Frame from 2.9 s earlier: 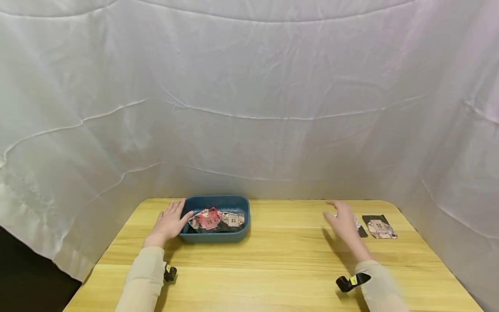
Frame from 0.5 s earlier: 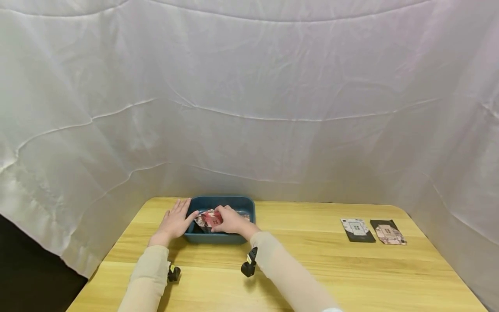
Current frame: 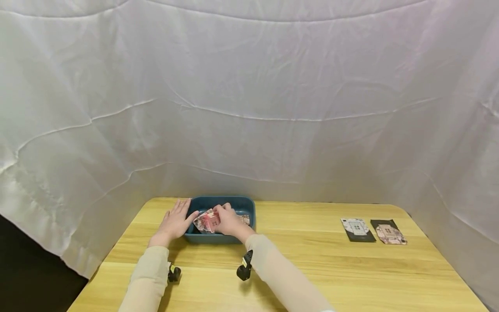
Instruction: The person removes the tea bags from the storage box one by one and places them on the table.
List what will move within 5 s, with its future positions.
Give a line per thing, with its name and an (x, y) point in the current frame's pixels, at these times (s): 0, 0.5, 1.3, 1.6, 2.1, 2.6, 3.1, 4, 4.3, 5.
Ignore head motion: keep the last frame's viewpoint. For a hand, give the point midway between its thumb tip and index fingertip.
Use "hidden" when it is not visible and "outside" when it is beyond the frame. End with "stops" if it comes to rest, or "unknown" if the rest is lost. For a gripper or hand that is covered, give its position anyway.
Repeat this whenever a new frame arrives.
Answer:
red and black tea bag: (211, 220) (213, 222) (228, 213) (237, 212) (267, 214) (297, 219) (318, 224) (327, 227) stops
right hand: (214, 220) (219, 220) (233, 208) (245, 206) (273, 211) (305, 216) (326, 219) (336, 227) (335, 224) (308, 212)

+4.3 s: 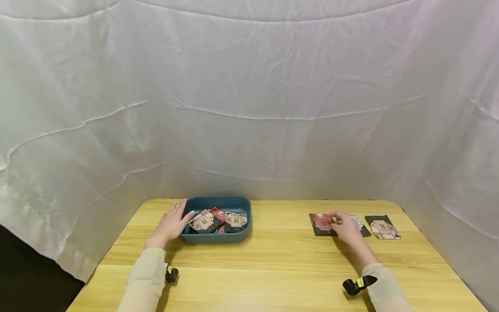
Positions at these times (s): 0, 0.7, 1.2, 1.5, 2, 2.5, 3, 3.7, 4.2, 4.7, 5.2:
beige and black tea bag: (235, 222) (235, 222) (235, 222) (235, 222) (235, 222) (235, 222) (232, 225) (230, 223) (230, 223) (235, 219) (243, 210)
right hand: (330, 221) (304, 209) (270, 204) (251, 206) (231, 210) (228, 211) (228, 212) (226, 211) (233, 218) (236, 216) (249, 206)

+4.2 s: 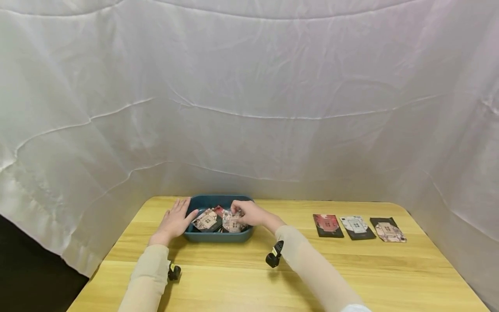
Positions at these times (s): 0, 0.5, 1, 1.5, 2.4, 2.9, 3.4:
beige and black tea bag: (233, 222) (238, 218) (246, 209) (272, 207) (295, 221) stops
right hand: (236, 217) (240, 215) (252, 205) (279, 204) (301, 219) (302, 223) (298, 217)

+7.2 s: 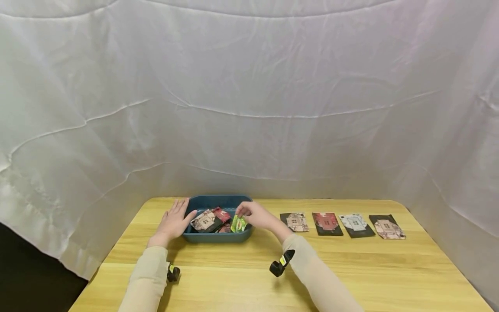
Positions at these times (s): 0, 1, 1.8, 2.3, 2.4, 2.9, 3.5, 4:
green Lipton tea bag: (239, 224) (266, 218) (290, 240) (297, 250) (297, 250) (295, 251) stops
right hand: (242, 216) (274, 214) (298, 236) (303, 246) (304, 247) (305, 245) (277, 220) (245, 205)

